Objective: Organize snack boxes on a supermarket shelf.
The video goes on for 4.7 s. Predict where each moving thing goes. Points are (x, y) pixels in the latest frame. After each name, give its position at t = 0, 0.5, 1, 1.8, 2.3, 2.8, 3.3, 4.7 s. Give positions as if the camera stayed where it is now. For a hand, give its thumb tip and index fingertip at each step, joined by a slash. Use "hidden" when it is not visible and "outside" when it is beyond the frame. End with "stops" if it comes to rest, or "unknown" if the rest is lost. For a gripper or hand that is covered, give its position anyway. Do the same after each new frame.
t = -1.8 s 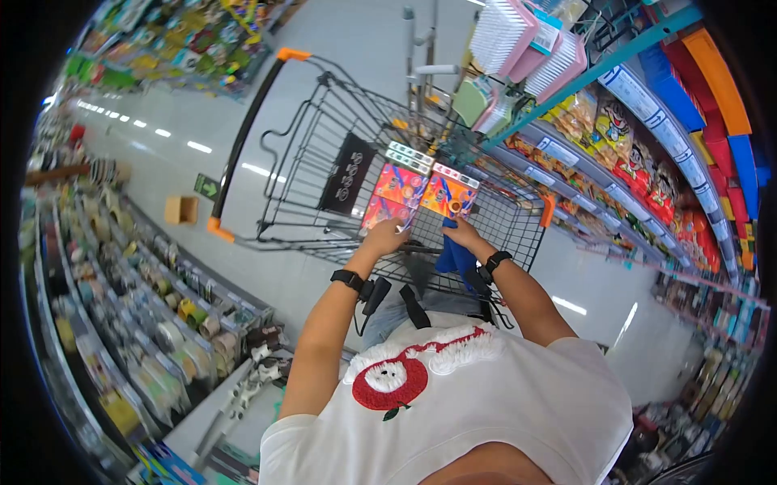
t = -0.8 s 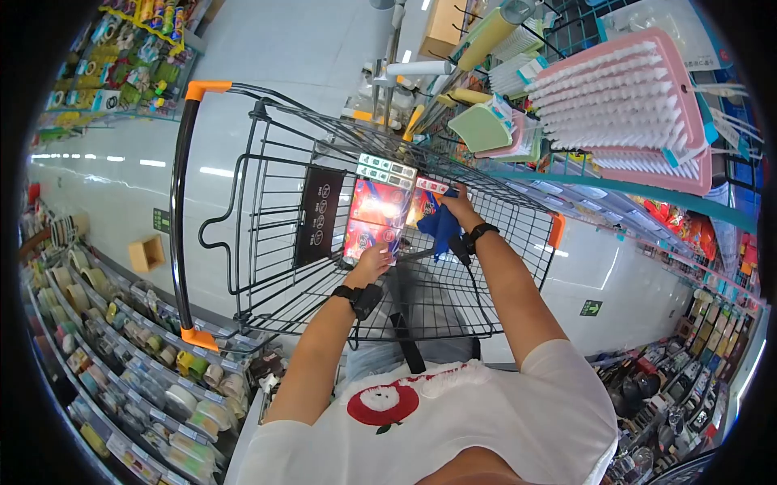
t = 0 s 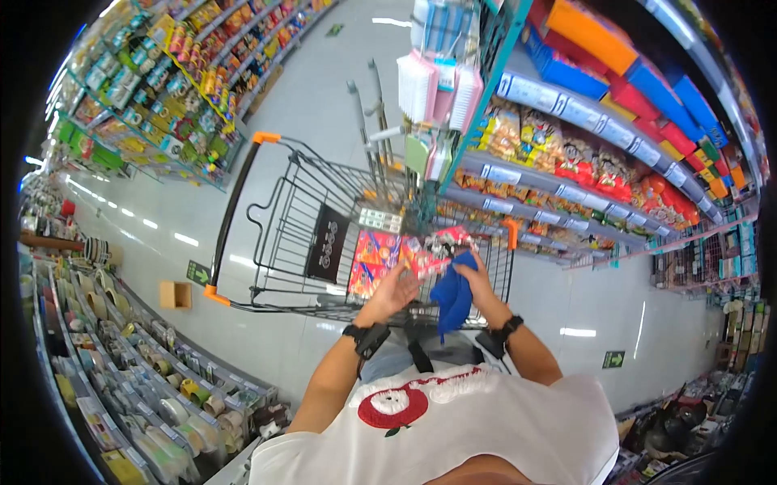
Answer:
red snack box: (439, 251) (359, 353) (327, 402) (585, 399) (601, 399) (540, 310) (530, 358) (514, 367)
blue cloth: (453, 293) (416, 346) (345, 401) (599, 407) (592, 384) (546, 357) (551, 364) (539, 365)
left hand: (402, 264)/(413, 266) (355, 358)/(344, 335) (332, 415)/(319, 392) (582, 409)/(593, 390) (585, 401)/(617, 378) (555, 346)/(515, 292) (527, 384)/(522, 318) (507, 391)/(526, 349)
right hand: (457, 268)/(459, 255) (416, 329)/(444, 298) (359, 424)/(331, 412) (593, 407)/(608, 390) (584, 379)/(603, 361) (573, 335)/(564, 318) (563, 320)/(528, 316) (558, 329)/(549, 302)

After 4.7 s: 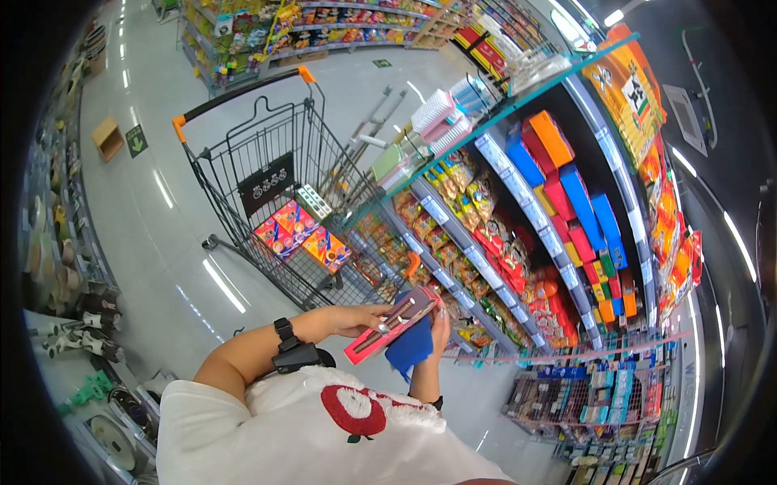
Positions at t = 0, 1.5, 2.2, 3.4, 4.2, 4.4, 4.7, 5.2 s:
red snack box: (392, 325) (536, 388) (593, 322) (623, 296) (626, 286) stops
blue cloth: (410, 343) (527, 379) (551, 326) (601, 321) (600, 315) (598, 310) (595, 316) (480, 329)
left hand: (384, 332)/(407, 317) (534, 383)/(537, 374) (548, 340)/(557, 318) (612, 311)/(614, 291) (612, 304)/(619, 274) (611, 299)/(617, 268) (601, 308)/(610, 277) (474, 303)/(469, 299)
right hand: (443, 307)/(438, 292) (556, 383)/(558, 366) (579, 326)/(604, 315) (613, 317)/(627, 310) (621, 300)/(633, 303) (616, 300)/(632, 300) (608, 307)/(624, 304) (486, 332)/(491, 305)

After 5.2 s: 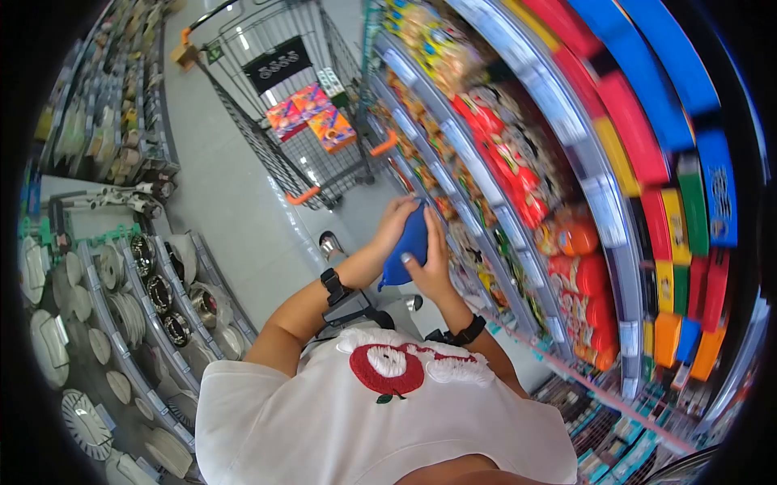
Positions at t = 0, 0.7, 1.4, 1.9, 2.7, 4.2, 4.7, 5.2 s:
orange puff snack box: (331, 130) (331, 130) (329, 127) (331, 132) (306, 114) (322, 262) (325, 307) (260, 327)
blue cloth: (407, 246) (328, 152) (341, 149) (346, 150) (321, 140) (343, 246) (342, 277) (298, 382)
left hand: (413, 202)/(418, 197) (289, 156)/(302, 159) (311, 137)/(318, 139) (322, 141)/(318, 148) (299, 123)/(277, 125) (320, 280)/(329, 261) (330, 319)/(313, 293) (255, 353)/(264, 330)
right hand: (401, 251)/(430, 210) (324, 153)/(337, 124) (336, 148)/(350, 129) (334, 144)/(343, 138) (324, 121)/(319, 125) (343, 254)/(335, 217) (336, 281)/(342, 251) (307, 388)/(289, 364)

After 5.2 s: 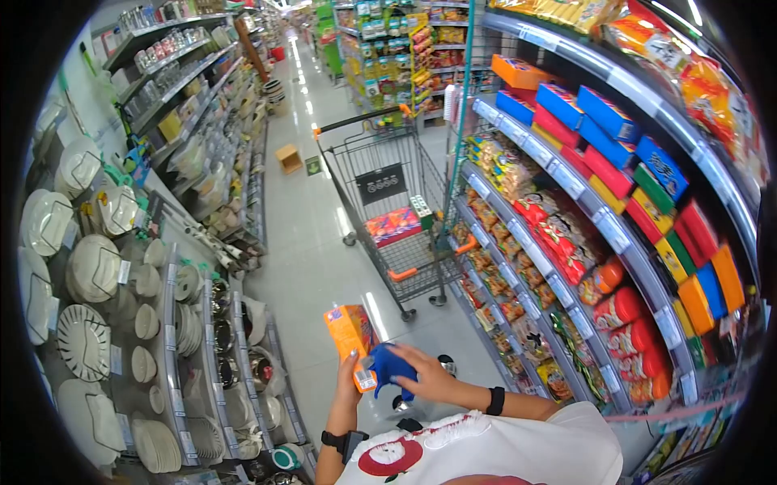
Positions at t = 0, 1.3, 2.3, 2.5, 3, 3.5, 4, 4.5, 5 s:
orange puff snack box: (354, 346) (379, 350) (449, 290) (469, 280) (467, 300) (463, 316) (450, 311) (434, 314) (427, 322)
blue cloth: (392, 369) (425, 343) (498, 276) (513, 259) (515, 288) (512, 302) (500, 293) (487, 293) (476, 295)
left hand: (353, 350)/(363, 340) (364, 344)/(372, 339) (411, 294)/(413, 273) (184, 361)/(303, 392) unknown
right hand: (397, 379)/(392, 347) (407, 371)/(430, 323) (470, 303)/(470, 276) (495, 287)/(484, 268) (497, 309)/(483, 294) (491, 328)/(488, 300) (479, 318)/(475, 295) (463, 320)/(459, 293) (454, 325)/(449, 298)

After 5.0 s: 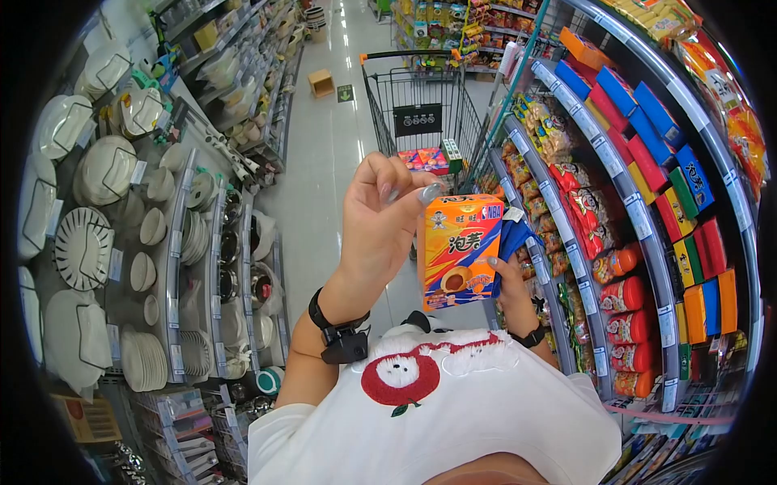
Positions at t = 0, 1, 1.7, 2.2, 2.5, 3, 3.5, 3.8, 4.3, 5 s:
orange puff snack box: (461, 251) (508, 248) (551, 220) (543, 219) (539, 234) (490, 258) (370, 375) (371, 375) (421, 405) (501, 390)
blue cloth: (514, 235) (559, 247) (595, 238) (577, 246) (586, 252) (544, 281) (407, 353) (414, 363) (435, 395) (464, 435)
left hand: (425, 194)/(386, 190) (463, 204)/(464, 172) (508, 205)/(506, 173) (538, 231)/(535, 196) (542, 248)/(544, 220) (481, 276)/(477, 244) (351, 367)/(359, 343) (350, 362)/(365, 356) (386, 415)/(407, 372) (456, 392)/(484, 381)
right hand: (489, 259)/(485, 233) (532, 264)/(531, 240) (568, 243)/(579, 220) (563, 245)/(579, 234) (581, 266)/(593, 248) (534, 287)/(547, 270) (412, 357)/(375, 346) (397, 380)/(402, 358) (439, 415)/(445, 385) (513, 409)/(526, 374)

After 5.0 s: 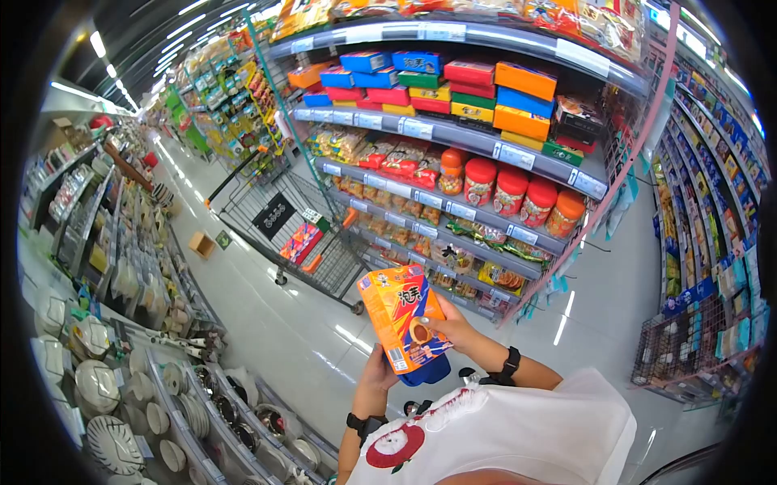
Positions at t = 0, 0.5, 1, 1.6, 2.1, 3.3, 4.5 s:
orange puff snack box: (404, 316) (557, 226) (596, 115) (571, 91) (571, 79) (539, 97) hidden
blue cloth: (427, 372) (527, 294) (554, 161) (541, 140) (557, 130) (340, 289) (312, 246)
left hand: (374, 343)/(402, 325) (512, 269)/(521, 254) (547, 166)/(565, 125) (546, 144)/(555, 94) (562, 136)/(553, 82) (333, 281)/(329, 276) (284, 223)/(278, 228)
right hand: (420, 319)/(417, 291) (563, 253)/(574, 211) (614, 154)/(622, 142) (614, 145)/(617, 129) (604, 115)/(619, 108) (341, 295)/(329, 273) (307, 245)/(315, 240)

